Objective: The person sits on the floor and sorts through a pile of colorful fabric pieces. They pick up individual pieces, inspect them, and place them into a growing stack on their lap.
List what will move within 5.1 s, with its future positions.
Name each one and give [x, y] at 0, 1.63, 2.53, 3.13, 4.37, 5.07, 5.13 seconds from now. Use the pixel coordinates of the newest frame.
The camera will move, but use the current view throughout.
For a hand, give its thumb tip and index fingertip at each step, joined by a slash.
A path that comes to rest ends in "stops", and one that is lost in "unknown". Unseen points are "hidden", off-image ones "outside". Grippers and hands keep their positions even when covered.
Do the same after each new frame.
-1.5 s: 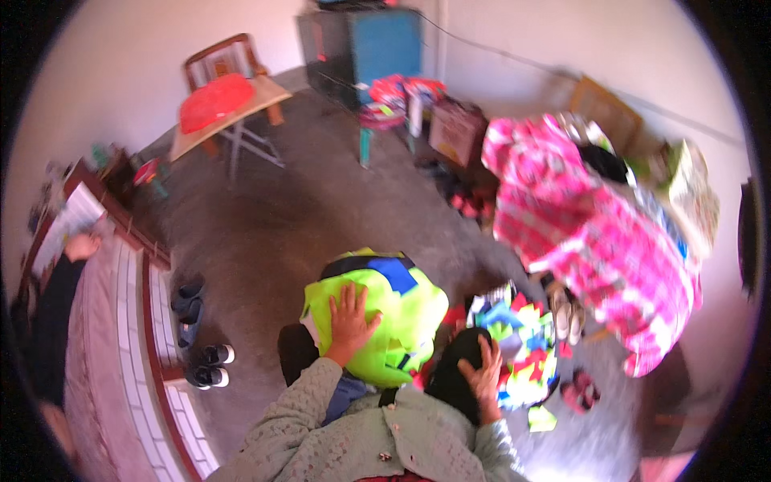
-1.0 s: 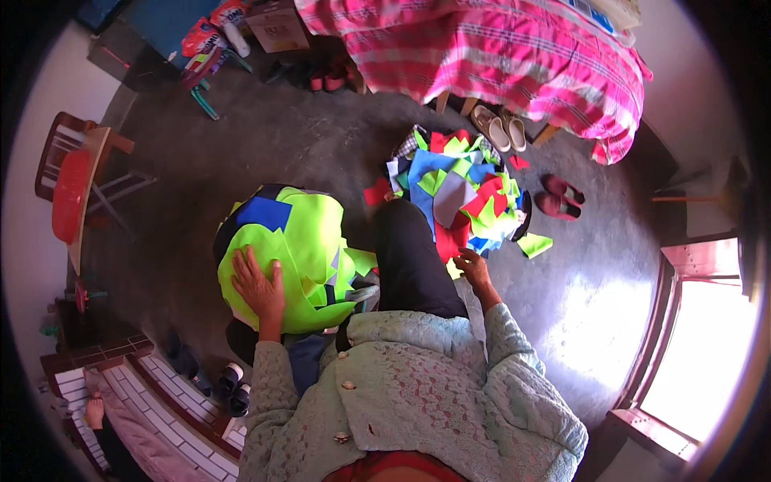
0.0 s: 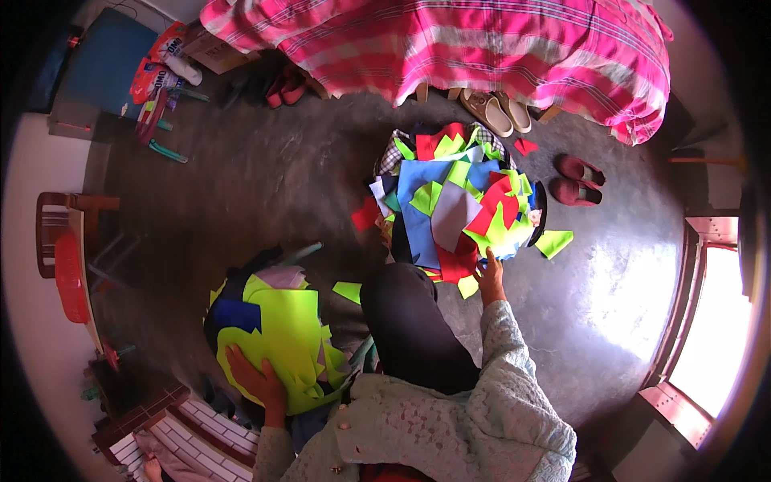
large neon yellow fabric piece: [500, 234] [494, 240] [496, 198] [543, 179] [410, 341] [404, 334] [399, 324]
long red fabric strip: [492, 205] [492, 205] hidden hidden [364, 293] [375, 294] [369, 282]
dark blue fabric square: hidden hidden hidden hidden [367, 289] [383, 293] [378, 281]
pale gray fabric scrap: [453, 216] [453, 216] hidden hidden [419, 359] hidden hidden
large light blue fabric piece: [417, 207] [417, 207] [436, 218] [491, 227] [338, 350] [364, 326] [351, 298]
left hand: [264, 360]/[235, 347] [260, 363]/[232, 351] [264, 353]/[236, 342] [267, 349]/[237, 340] [272, 340]/[240, 332] [322, 351]/[284, 338] [353, 350]/[318, 330]
right hand: [489, 248]/[487, 251] [488, 243]/[504, 238] [499, 206]/[506, 196] [554, 183]/[567, 172] [435, 332]/[423, 299] [418, 325]/[420, 295] [419, 322]/[424, 292]

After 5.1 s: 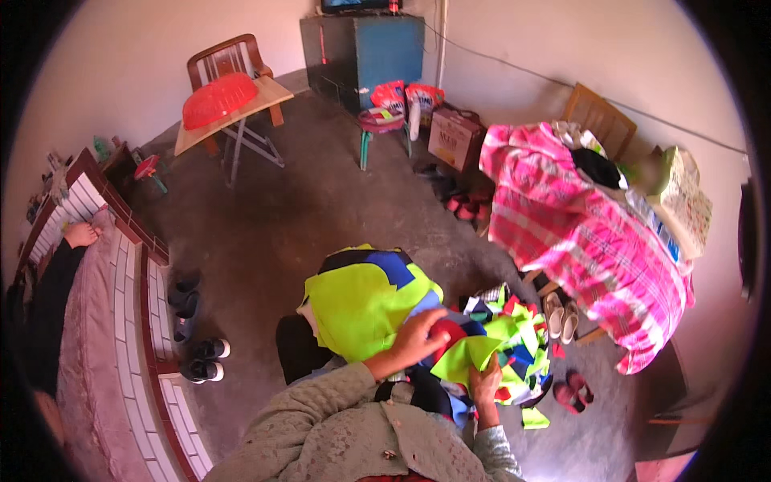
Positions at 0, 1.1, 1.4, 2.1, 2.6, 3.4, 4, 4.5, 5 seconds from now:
large neon yellow fabric piece: [464, 358] [463, 376] [448, 379] [386, 244] [407, 289] stops
long red fabric strip: [448, 334] [448, 338] [450, 338] [463, 348] [460, 350] [459, 352] [461, 346] [460, 354] [462, 360]
dark blue fabric square: [472, 328] [474, 330] [476, 332] [487, 336] stops
large light blue fabric piece: [443, 328] [428, 325] [428, 324] [437, 338] [433, 342] [431, 326] [435, 329] [438, 329] [446, 324]
left hand: [446, 341]/[443, 315] [443, 391]/[451, 372] [441, 379]/[450, 368] [385, 249]/[377, 217] [391, 294]/[382, 270] [461, 366]/[468, 346] [456, 370]/[460, 365] [456, 368]/[459, 363] [445, 350]/[449, 343]

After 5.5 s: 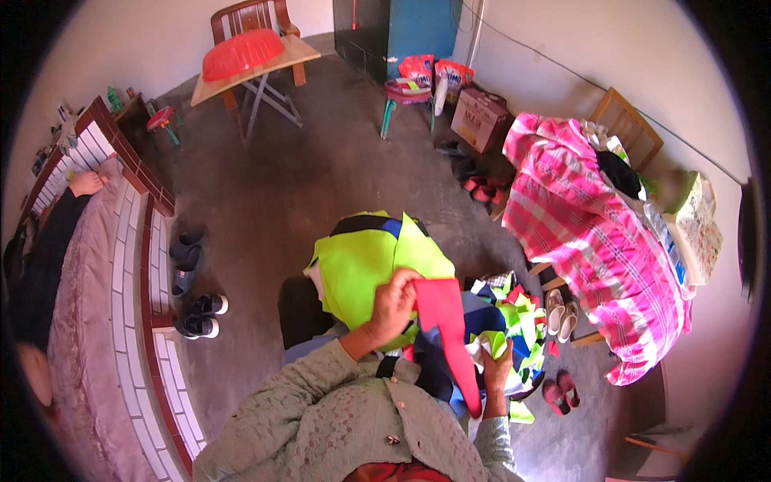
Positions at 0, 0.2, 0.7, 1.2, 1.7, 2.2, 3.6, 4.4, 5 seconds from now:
long red fabric strip: [446, 325] [402, 284] [380, 259] [383, 264] [379, 279] [375, 277] stops
pale gray fabric scrap: [475, 349] [466, 362] stops
large light blue fabric piece: [470, 308] [449, 317] stops
left hand: [417, 285]/[419, 280] [377, 251]/[378, 245] [356, 207]/[360, 202] [360, 185]/[371, 173] [385, 249]/[375, 227] [358, 221]/[355, 222] [369, 196]/[366, 199] [366, 238]/[358, 226] [386, 343]/[390, 321]

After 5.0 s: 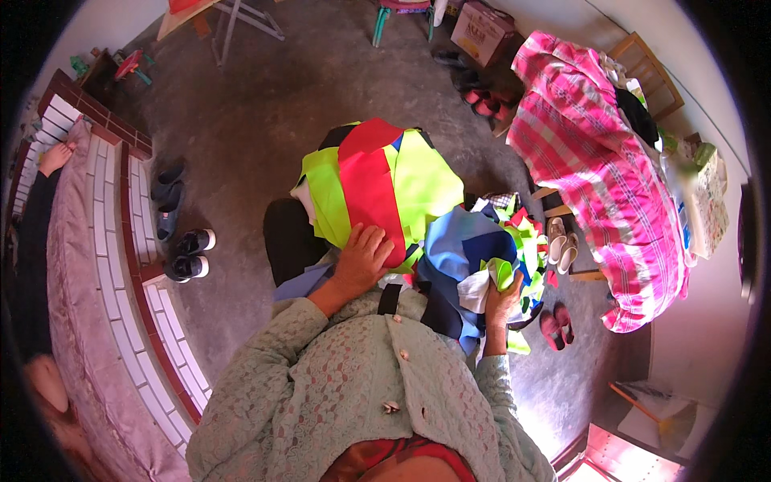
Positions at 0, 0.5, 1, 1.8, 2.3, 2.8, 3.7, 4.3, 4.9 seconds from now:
long red fabric strip: [370, 190] [372, 184] [383, 195] [388, 209] stops
small neon yellow fabric piece: [500, 272] [501, 274] [500, 274] [498, 273] [495, 272] [492, 274] [488, 265] [480, 244] [411, 172]
large light blue fabric piece: [453, 243] [452, 243] [452, 243] [451, 244] [447, 244] [463, 230] [456, 230] [453, 270] [450, 248]
left hand: [386, 270]/[390, 246] [393, 260]/[390, 251] [400, 285]/[401, 274] [426, 203]/[416, 167] [419, 201]/[413, 165] [474, 265]/[477, 247] [484, 253]/[481, 250] [476, 227]/[478, 221] [401, 157]/[405, 142]

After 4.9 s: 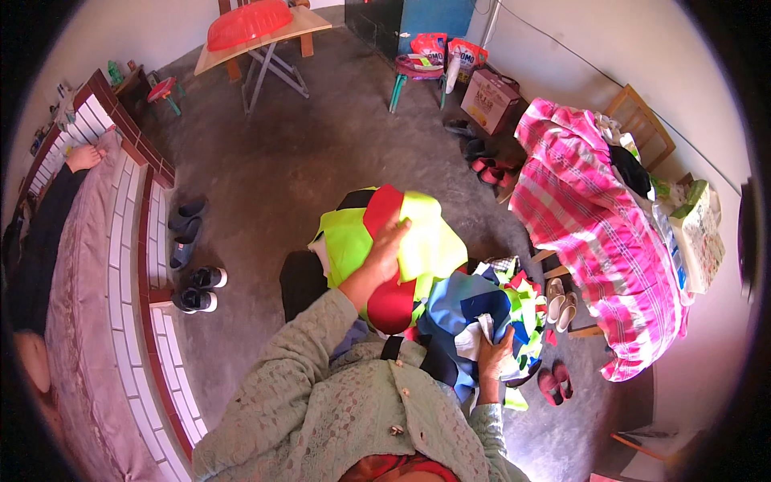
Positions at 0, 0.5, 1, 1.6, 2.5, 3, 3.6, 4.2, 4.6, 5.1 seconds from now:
small neon yellow fabric piece: [418, 235] [367, 214] [361, 213] [364, 205] stops
dark blue fabric square: [485, 306] [486, 306] [485, 307] [486, 304] [489, 303] [493, 303] [467, 290] [376, 236] [365, 251] [371, 248]
large light blue fabric piece: [451, 306] [452, 305] [455, 304] [446, 306] [453, 327] [459, 326] [451, 319] [457, 311] stops
left hand: [410, 221]/[414, 207] [355, 208]/[351, 194] [346, 213]/[338, 192] [387, 238]/[388, 222] [470, 307]/[465, 297] [477, 303]/[471, 300] [458, 273]/[455, 276] [342, 233]/[348, 231] [342, 260]/[337, 257] [355, 259]/[356, 247]

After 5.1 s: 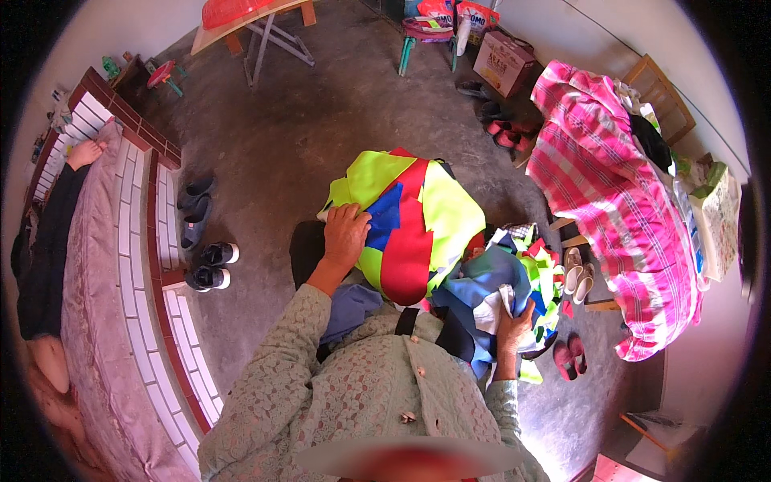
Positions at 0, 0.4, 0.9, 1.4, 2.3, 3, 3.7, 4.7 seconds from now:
dark blue fabric square: [383, 216] [366, 210] [366, 207] [372, 209] stops
pale gray fabric scrap: [490, 311] [490, 311] [489, 311] [487, 309] [484, 309] [484, 314] [460, 271] [407, 231]
large light blue fabric piece: [477, 281] [477, 281] [479, 281] [477, 280] [475, 280] [500, 276] [484, 296] [483, 288]
left hand: [368, 228]/[368, 215] [348, 204]/[342, 201] [375, 254]/[372, 241] [368, 248]/[366, 243] [396, 250]/[393, 241] [487, 296]/[491, 293] [454, 267]/[454, 265] [389, 235]/[383, 222]

